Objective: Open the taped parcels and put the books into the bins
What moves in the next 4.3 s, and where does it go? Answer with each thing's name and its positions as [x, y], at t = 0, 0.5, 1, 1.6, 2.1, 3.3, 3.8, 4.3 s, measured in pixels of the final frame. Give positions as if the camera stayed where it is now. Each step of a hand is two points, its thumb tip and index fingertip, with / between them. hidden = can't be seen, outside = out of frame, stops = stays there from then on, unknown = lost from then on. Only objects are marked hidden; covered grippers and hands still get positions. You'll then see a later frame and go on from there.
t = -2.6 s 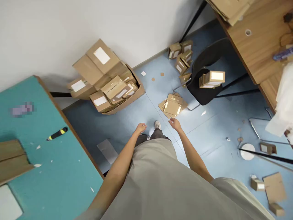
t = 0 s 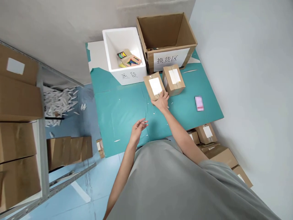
taped cardboard parcel with white label: [155, 87] [144, 118] [142, 121] [147, 119] [147, 122] [147, 122] [145, 122] [147, 126]
right hand: [152, 101]/[163, 90] [158, 123]/[152, 109] [146, 125]/[150, 116] [154, 120]/[156, 119] [157, 123]/[158, 121] unknown

